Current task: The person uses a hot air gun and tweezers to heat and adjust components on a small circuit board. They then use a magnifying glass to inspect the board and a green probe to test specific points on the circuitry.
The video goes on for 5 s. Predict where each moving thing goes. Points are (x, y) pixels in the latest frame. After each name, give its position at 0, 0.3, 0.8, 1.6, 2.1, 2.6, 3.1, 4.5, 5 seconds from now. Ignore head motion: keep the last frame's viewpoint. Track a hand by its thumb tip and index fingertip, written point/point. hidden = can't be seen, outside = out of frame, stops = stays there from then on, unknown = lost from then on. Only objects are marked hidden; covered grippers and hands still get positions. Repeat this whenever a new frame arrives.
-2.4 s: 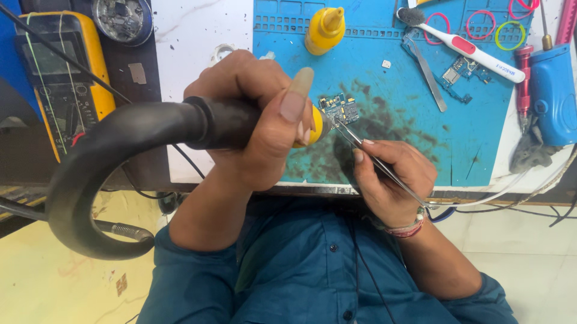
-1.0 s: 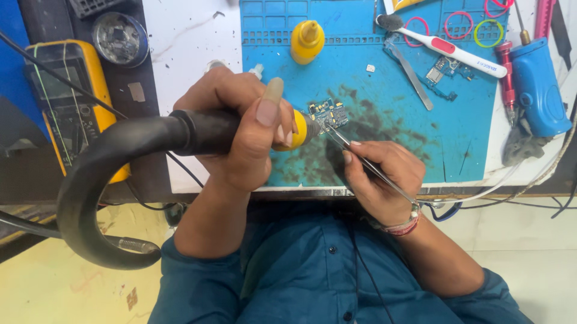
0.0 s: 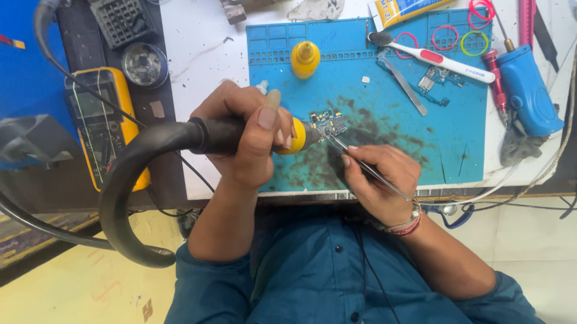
pointed metal tweezers: (370, 169) (369, 169) (367, 167) (367, 168) (367, 168) (386, 143) (382, 141) stops
right hand: (346, 158)/(353, 148) (347, 158)/(353, 149) (346, 157)/(353, 148) (346, 158)/(353, 148) (347, 158)/(353, 149) (359, 147)/(361, 132) (354, 145)/(355, 133) stops

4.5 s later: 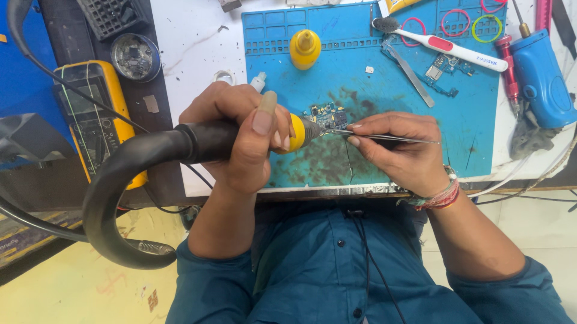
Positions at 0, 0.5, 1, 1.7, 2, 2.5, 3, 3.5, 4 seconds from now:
black and yellow hot air gun: (226, 141) (224, 142) (225, 142) (227, 142) (226, 143) (198, 176) outside (24, 160) (34, 174)

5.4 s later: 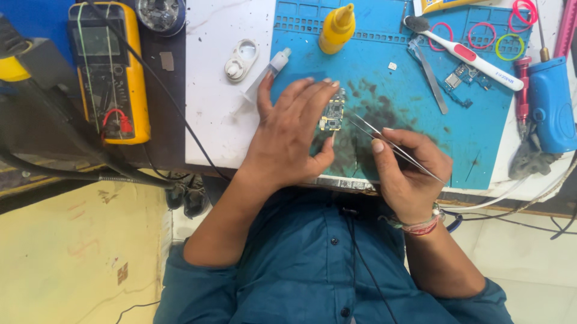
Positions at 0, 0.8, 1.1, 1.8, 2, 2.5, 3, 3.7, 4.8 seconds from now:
pointed metal tweezers: (397, 149) (388, 154) (387, 155) (391, 154) (389, 153) (390, 153) (391, 153) (396, 153) (395, 159)
small white magnifying glass: (241, 60) (241, 60) (241, 60) (241, 60) (241, 60) (240, 61) (230, 57) (332, 133) (335, 136)
left hand: (332, 141)/(334, 84) (334, 147)/(320, 102) (332, 147)/(318, 104) (328, 145)/(315, 101) (263, 89)/(242, 64) (242, 74)/(221, 54) (244, 74)/(220, 55) (332, 148)/(322, 124) (336, 151)/(323, 130)
right hand: (378, 141)/(387, 132) (369, 144)/(377, 136) (370, 144)/(377, 138) (373, 143)/(380, 137) (374, 144)/(380, 138) (374, 143)/(380, 137) (375, 143)/(384, 136) (379, 143)/(385, 136) (370, 146)/(378, 140)

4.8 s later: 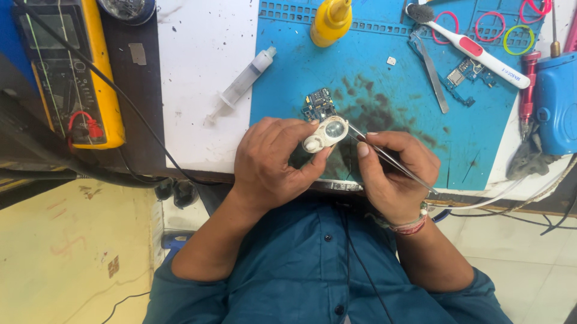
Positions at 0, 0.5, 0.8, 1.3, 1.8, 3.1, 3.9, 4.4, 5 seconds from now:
pointed metal tweezers: (389, 157) (388, 157) (387, 158) (392, 154) (387, 146) (407, 145) (410, 145) (413, 146) (400, 145)
small white magnifying glass: (325, 135) (325, 134) (326, 134) (323, 132) (249, 55) stops
clear plastic syringe: (243, 84) (243, 84) (243, 84) (243, 84) (243, 84) (306, 135) (314, 135) (302, 124) (281, 86)
left hand: (327, 149)/(313, 127) (327, 150)/(312, 127) (327, 150)/(312, 127) (324, 146)/(309, 124) (310, 140)/(301, 90) (305, 141)/(301, 115) (311, 140)/(308, 114) (302, 129)/(297, 104) (321, 140)/(309, 109)
right hand: (364, 143)/(373, 136) (363, 142)/(371, 136) (363, 142)/(371, 135) (369, 141)/(377, 134) (368, 139)/(379, 126) (387, 139)/(394, 126) (391, 140)/(398, 130) (396, 141)/(404, 129) (373, 131)/(381, 124)

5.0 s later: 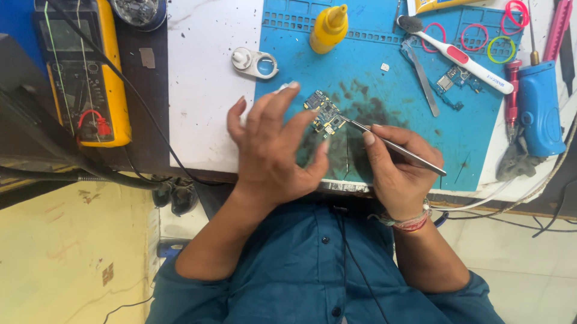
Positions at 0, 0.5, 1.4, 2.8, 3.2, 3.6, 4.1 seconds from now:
pointed metal tweezers: (394, 147) (389, 148) (387, 151) (390, 78) stops
green-handled probe: hidden hidden hidden hidden hidden (397, 155) (383, 161)
left hand: (320, 142)/(309, 113) (327, 145)/(310, 105) (326, 144)/(309, 107) (326, 147)/(306, 115) (324, 147)/(308, 122) (323, 147)/(309, 127) (323, 147)/(310, 127)

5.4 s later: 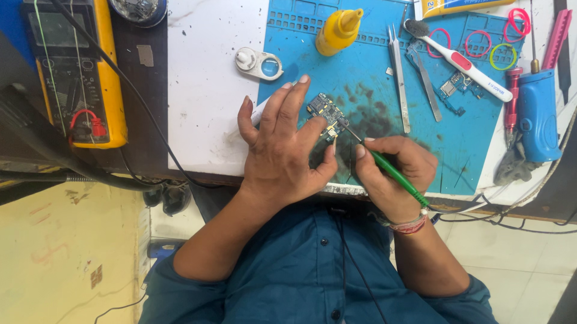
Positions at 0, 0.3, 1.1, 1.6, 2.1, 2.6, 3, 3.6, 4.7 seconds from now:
green-handled probe: (387, 167) (388, 165) (387, 164) (399, 162) (391, 165) (388, 164) stops
right hand: (363, 145)/(372, 142) (362, 146)/(373, 143) (361, 146)/(371, 142) (374, 141)/(384, 137) (364, 144)/(374, 143) (362, 143)/(371, 143) stops

